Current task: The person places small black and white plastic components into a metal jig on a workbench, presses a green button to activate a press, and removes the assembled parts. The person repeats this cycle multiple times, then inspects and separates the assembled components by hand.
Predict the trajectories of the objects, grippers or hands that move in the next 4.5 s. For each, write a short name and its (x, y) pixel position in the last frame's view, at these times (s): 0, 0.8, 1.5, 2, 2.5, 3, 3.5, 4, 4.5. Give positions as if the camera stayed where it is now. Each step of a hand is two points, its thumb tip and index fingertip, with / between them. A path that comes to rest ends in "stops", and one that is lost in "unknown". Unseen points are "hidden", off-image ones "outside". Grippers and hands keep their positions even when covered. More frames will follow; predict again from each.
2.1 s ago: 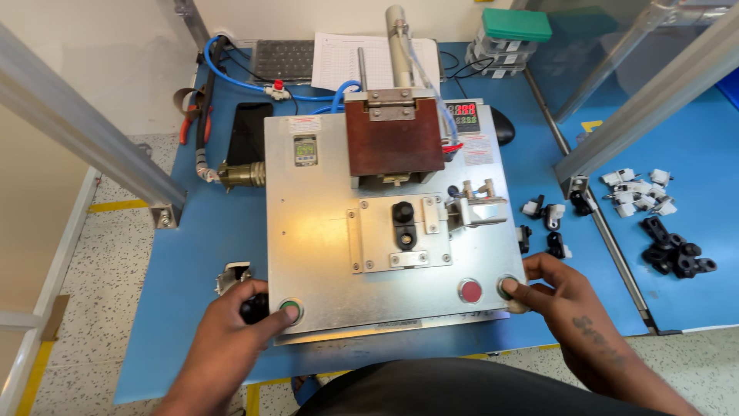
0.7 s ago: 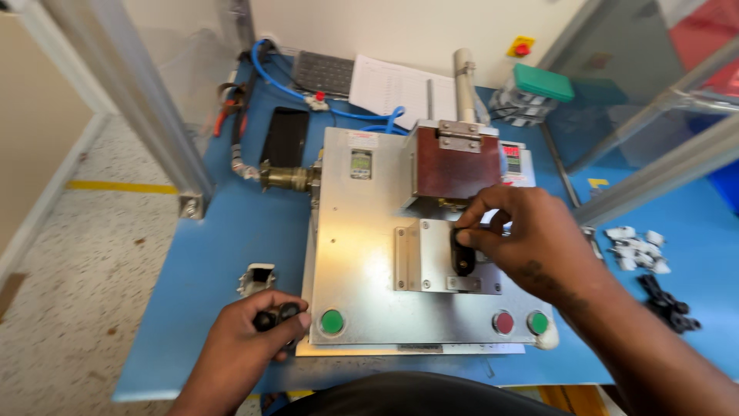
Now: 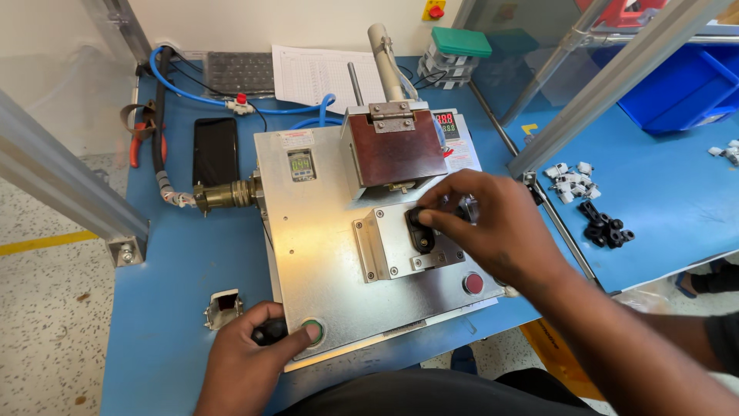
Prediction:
black plastic parts bunch: (269, 333) (265, 334) (389, 234) (417, 212) (415, 213) (414, 223) (419, 219) (262, 346) (267, 338)
black and white plastic switch: (420, 230) (420, 230) (420, 230) (420, 230) (420, 230) (426, 226) (431, 226) (276, 338) (272, 334)
black and white plastic switch: (533, 231) (533, 231) (536, 227) (499, 217) (525, 318) (505, 289) (476, 226) (429, 227) (428, 226)
left hand: (318, 325)/(301, 324) (312, 325)/(292, 329) (428, 230)/(398, 209) (440, 223)/(425, 207) (436, 224)/(422, 210) (436, 228)/(420, 209) (434, 210)/(421, 201) (301, 319)/(286, 318) (319, 322)/(297, 322)
right hand: (429, 220)/(428, 209) (497, 269)/(502, 269) (538, 235)/(530, 226) (508, 223)/(492, 205) (519, 307)/(501, 278) (506, 287)/(496, 260) (480, 228)/(467, 203) (423, 227)/(416, 204) (504, 259)/(515, 234)

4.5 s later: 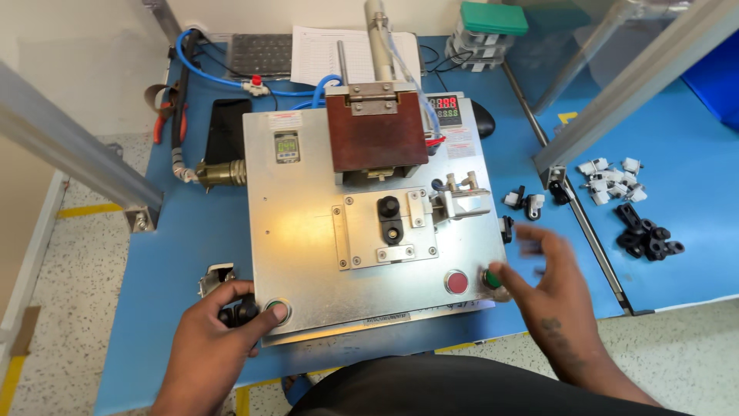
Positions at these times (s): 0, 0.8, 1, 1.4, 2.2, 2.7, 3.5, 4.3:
black and white plastic switch: (390, 220) (390, 220) (390, 220) (390, 220) (390, 220) (390, 220) (390, 220) (382, 196)
black and white plastic switch: (507, 228) (507, 228) (507, 228) (507, 228) (507, 228) (507, 228) (507, 228) (436, 211)
left hand: (287, 303)/(272, 301) (105, 349)/(77, 348) (51, 389)/(22, 392) outside (265, 308)/(263, 293) (283, 306)/(272, 304) (278, 288)/(250, 271) (392, 194)/(376, 178)
right hand: (489, 260)/(508, 233) (447, 228)/(455, 189) (389, 207)/(384, 185) (400, 197)/(399, 184) (389, 202)/(387, 188) (493, 275)/(498, 279) (513, 223)/(508, 217) (440, 204)/(438, 189)

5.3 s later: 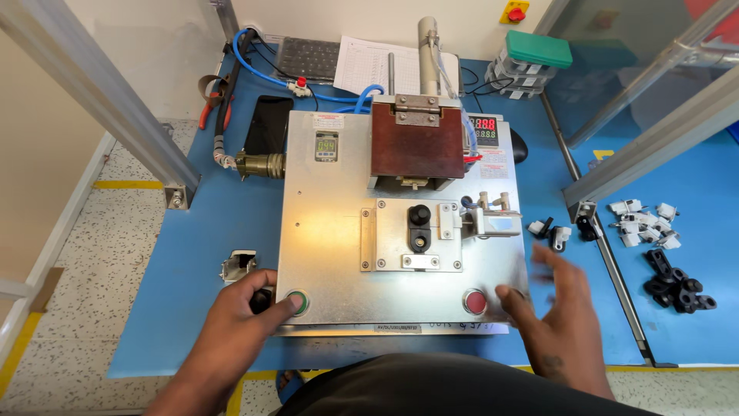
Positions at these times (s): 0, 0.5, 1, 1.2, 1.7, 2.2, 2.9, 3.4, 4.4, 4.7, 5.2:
black and white plastic switch: (262, 300) (257, 297) (268, 300) (266, 297) (237, 270) (254, 281) (261, 298) (253, 296) (339, 219) (389, 220) (239, 188)
black and white plastic switch: (419, 228) (419, 228) (419, 228) (419, 228) (419, 228) (419, 228) (419, 228) (419, 228) (419, 228) (416, 230) (272, 195)
black and white plastic switch: (516, 260) (516, 260) (516, 260) (516, 260) (516, 260) (516, 260) (516, 260) (516, 260) (526, 271) (552, 257) (418, 229)
left hand: (305, 294)/(297, 293) (300, 296)/(296, 293) (315, 313)/(299, 283) (293, 295)/(287, 279) (254, 267)/(267, 272) (263, 282)/(276, 280) (301, 302)/(294, 300) (299, 300)/(283, 295) (374, 220)/(375, 206) (428, 232)/(416, 208) (286, 184)/(272, 175)
right hand: (500, 281)/(526, 254) (506, 295)/(509, 299) (450, 236)/(452, 199) (419, 218)/(423, 200) (416, 211)/(432, 212) (410, 215)/(424, 215) (507, 302)/(519, 299) (500, 294)/(504, 292) (529, 269)/(527, 261) (570, 258)/(564, 245) (411, 220)/(416, 204)

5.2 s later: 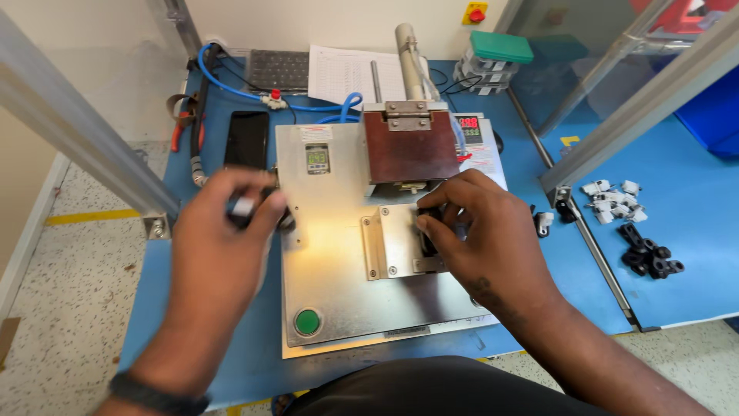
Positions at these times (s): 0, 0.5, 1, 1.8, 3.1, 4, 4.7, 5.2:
black and white plastic switch: (242, 209) (265, 321) (263, 314) (264, 330) (273, 313) (262, 314) (283, 276) (405, 212)
black and white plastic switch: (277, 213) (274, 313) (268, 311) (264, 352) (279, 315) (264, 316) (286, 273) (408, 212)
black and white plastic switch: (543, 223) (543, 223) (543, 223) (543, 223) (543, 223) (543, 223) (531, 215) (517, 212)
left hand: (292, 200)/(276, 192) (316, 311)/(297, 299) (309, 314)/(286, 308) (277, 305)/(280, 300) (314, 315)/(306, 318) (306, 317)/(286, 312) (322, 273)/(314, 267) (438, 229)/(422, 205)
right hand: (423, 222)/(425, 207) (436, 229)/(434, 206) (509, 282)/(513, 286) (456, 226)/(456, 197) (433, 217)/(436, 208) (506, 287)/(507, 284) (530, 225)/(511, 214) (530, 211)/(515, 187)

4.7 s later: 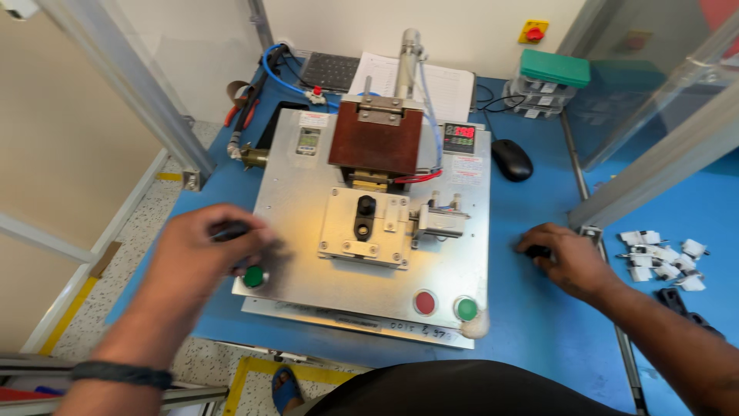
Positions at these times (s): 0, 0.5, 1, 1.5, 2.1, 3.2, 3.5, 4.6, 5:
black and white plastic switch: (229, 231) (344, 199) (200, 212) (223, 264) (222, 268) (174, 282) (188, 272) (220, 264) (218, 265)
black and white plastic switch: (236, 231) (348, 201) (207, 215) (229, 265) (228, 269) (180, 290) (191, 282) (225, 265) (222, 266)
black and white plastic switch: (365, 217) (361, 219) (224, 220) (238, 264) (234, 269) (189, 286) (199, 275) (232, 266) (228, 265)
black and white plastic switch: (537, 250) (448, 221) (356, 220) (362, 218) stops
left hand: (265, 239)/(263, 233) (370, 221)/(363, 196) (228, 213)/(230, 208) (262, 278)/(258, 271) (263, 282)/(252, 277) (197, 262)/(210, 257) (214, 259)/(225, 256) (265, 277)/(250, 278) (260, 277)/(243, 275)
right hand: (531, 260)/(512, 243) (455, 219)/(453, 194) (343, 210)/(354, 193) (420, 256)/(455, 223) (462, 302)/(476, 305) (370, 202)/(382, 197) (373, 205)/(384, 202) (455, 298)/(476, 295) (457, 299)/(472, 291)

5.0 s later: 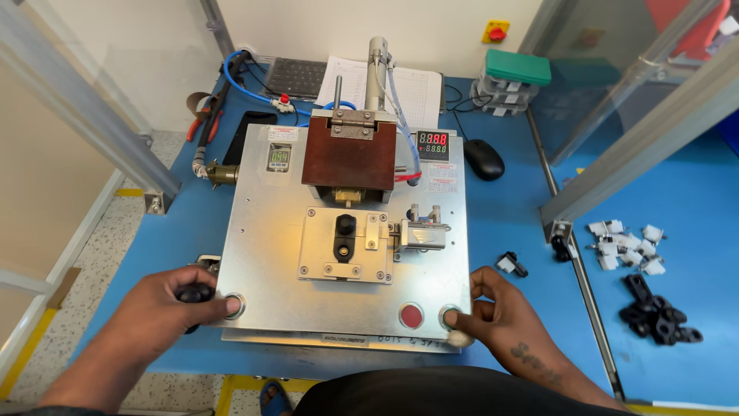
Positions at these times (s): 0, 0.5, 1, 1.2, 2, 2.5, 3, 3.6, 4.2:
black and white plastic switch: (193, 294) (263, 246) (295, 202) (169, 230) (196, 290) (193, 289) hidden hidden hidden
black and white plastic switch: (197, 295) (269, 244) (299, 202) (176, 230) (201, 292) (200, 291) hidden hidden hidden
black and white plastic switch: (204, 292) (276, 239) (304, 194) (185, 226) (209, 290) (208, 289) hidden hidden hidden
black and white plastic switch: (344, 237) (344, 237) (321, 213) (203, 236) (212, 295) (213, 294) hidden hidden hidden
black and white plastic switch: (510, 265) (510, 271) (379, 243) (342, 237) stops
left hand: (241, 301)/(221, 301) (307, 247)/(297, 236) (319, 208)/(309, 192) (207, 225)/(203, 216) (240, 303)/(222, 299) (242, 307)/(220, 295) outside outside outside
right hand: (444, 306)/(457, 295) (508, 269)/(506, 259) (382, 233)/(390, 223) (329, 230)/(347, 219) (453, 292)/(482, 274) (454, 311)/(467, 319) (375, 234)/(380, 212) (369, 218)/(383, 215) (349, 222)/(368, 223)

